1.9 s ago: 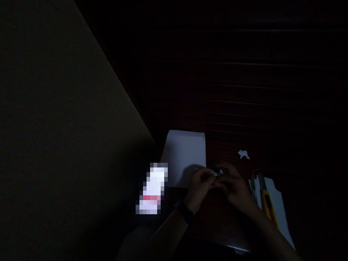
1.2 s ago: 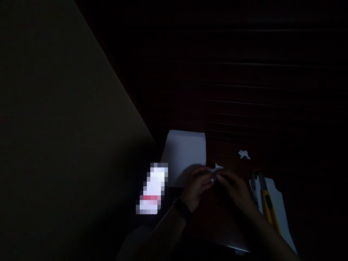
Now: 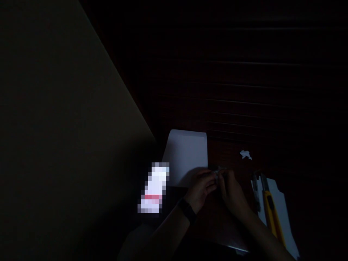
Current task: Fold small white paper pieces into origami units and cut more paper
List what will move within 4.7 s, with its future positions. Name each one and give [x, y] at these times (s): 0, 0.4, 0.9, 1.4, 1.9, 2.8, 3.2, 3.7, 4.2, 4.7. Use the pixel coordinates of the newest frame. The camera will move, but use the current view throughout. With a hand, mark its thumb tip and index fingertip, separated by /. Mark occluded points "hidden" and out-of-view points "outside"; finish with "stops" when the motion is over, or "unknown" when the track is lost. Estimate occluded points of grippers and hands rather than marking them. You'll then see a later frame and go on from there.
left hand: [214, 174]/[214, 172] [214, 175]/[213, 172] [216, 174]/[216, 172] [214, 173]/[214, 172] [214, 172]/[213, 172] [217, 175]/[212, 165] [217, 177]/[211, 167] [220, 181]/[214, 169] [222, 181]/[216, 170] [220, 179]/[215, 166]
right hand: [221, 177]/[220, 176] [220, 177]/[220, 176] [220, 176]/[220, 173] [219, 177]/[218, 168] [219, 177]/[217, 170] [222, 176]/[221, 173] [223, 175]/[225, 174] [224, 178]/[230, 176] stops

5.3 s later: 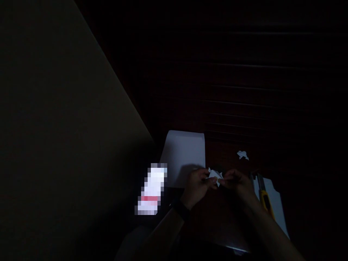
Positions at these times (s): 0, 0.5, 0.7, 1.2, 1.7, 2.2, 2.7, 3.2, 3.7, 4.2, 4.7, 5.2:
left hand: [217, 178]/[214, 175] [212, 172]/[211, 170] [215, 176]/[213, 171] [214, 173]/[216, 171] stops
right hand: [221, 181]/[226, 176] [227, 173]/[227, 169] [223, 174]/[218, 172] [222, 176]/[219, 179] [222, 176]/[219, 179] [220, 176]/[216, 180] [220, 177]/[217, 181] [222, 175]/[214, 171] [220, 176]/[212, 171] [219, 177]/[212, 174] [219, 176]/[212, 172] [219, 177]/[212, 169]

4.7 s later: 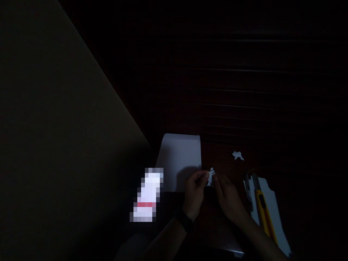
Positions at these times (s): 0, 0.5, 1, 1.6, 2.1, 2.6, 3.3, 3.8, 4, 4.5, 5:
small white folded origami paper: [211, 177] [210, 177] [211, 180] [212, 179] [213, 180] [214, 178] [217, 181] [217, 185] [216, 183] [213, 182] [213, 182]
left hand: [208, 175]/[209, 173] [209, 175]/[210, 173] [209, 175]/[211, 173] [209, 176]/[211, 174] [210, 177]/[212, 175] [209, 176]/[214, 173] [211, 177]/[217, 178] [212, 178]/[217, 181] [212, 178]/[215, 177] [222, 193]/[215, 175] [217, 189]/[214, 173]
right hand: [215, 179]/[208, 174] [215, 179]/[208, 171] [218, 178]/[210, 181] [216, 180]/[213, 189] [213, 181]/[210, 181] [213, 180]/[216, 182] [217, 180]/[222, 181] [219, 180]/[224, 182] [218, 180]/[222, 171] [216, 183]/[217, 173] [213, 187]/[214, 172]

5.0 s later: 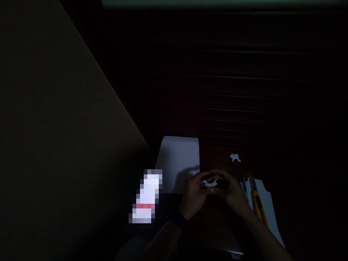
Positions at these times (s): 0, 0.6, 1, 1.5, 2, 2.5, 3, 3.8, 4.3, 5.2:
left hand: [214, 190]/[211, 174] [204, 174]/[210, 171] [204, 176]/[210, 176] [205, 176]/[208, 178] [206, 176]/[207, 176] [207, 178]/[205, 172] [206, 177]/[205, 173] [210, 182]/[208, 181] [208, 178]/[210, 180] [205, 178]/[204, 173]
right hand: [211, 188]/[212, 174] [216, 184]/[211, 177] [219, 188]/[208, 179] [215, 191]/[203, 186] [215, 188]/[207, 182] [210, 190]/[206, 182] [211, 187]/[207, 185] [214, 178]/[210, 176] [211, 184]/[210, 173] [216, 185]/[210, 175]

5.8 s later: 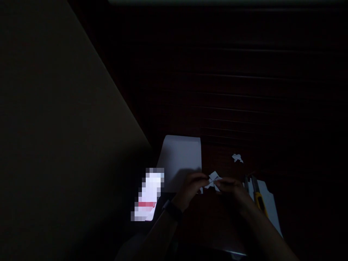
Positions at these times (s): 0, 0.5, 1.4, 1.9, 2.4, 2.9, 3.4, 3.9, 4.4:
small white folded origami paper: [213, 181] [211, 183] [216, 209] [216, 218] [218, 219] [213, 217] [213, 219] [218, 230] [216, 240]
left hand: [208, 181]/[210, 181] [211, 185]/[213, 185] [215, 214]/[216, 202] [212, 216]/[212, 206] [214, 217]/[213, 209] [213, 218]/[211, 209] [214, 212]/[216, 208] [225, 246]/[219, 226] [222, 255]/[218, 223]
right hand: [217, 183]/[216, 181] [216, 188]/[214, 186] [220, 215]/[218, 206] [221, 220]/[218, 210] [221, 217]/[217, 212] [214, 218]/[215, 214] [214, 218]/[217, 220] [220, 227]/[224, 232] [219, 246]/[219, 251]

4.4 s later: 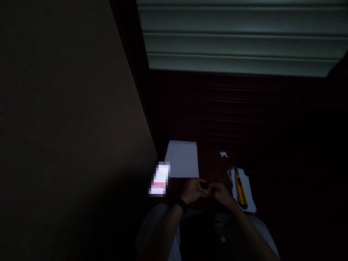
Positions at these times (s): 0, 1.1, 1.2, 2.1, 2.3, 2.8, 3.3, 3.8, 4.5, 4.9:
small white folded origami paper: [206, 190] hidden hidden [204, 157] [204, 157] [203, 158] [203, 157] [204, 159] [204, 159] [205, 163]
left hand: [209, 196]/[207, 183] [206, 173]/[206, 171] [206, 169]/[205, 167] [202, 158]/[203, 156] [199, 155]/[202, 155] [200, 155]/[202, 155] [205, 160]/[201, 154] [204, 159]/[201, 153] [204, 158]/[205, 161] [204, 160]/[205, 162]
right hand: [207, 192]/[208, 195] [205, 173]/[202, 171] [204, 169]/[203, 165] [208, 159]/[205, 157] [209, 160]/[206, 155] [205, 158]/[205, 155] [207, 157]/[208, 154] [207, 159]/[205, 155] [206, 158]/[206, 160] [207, 159]/[207, 165]

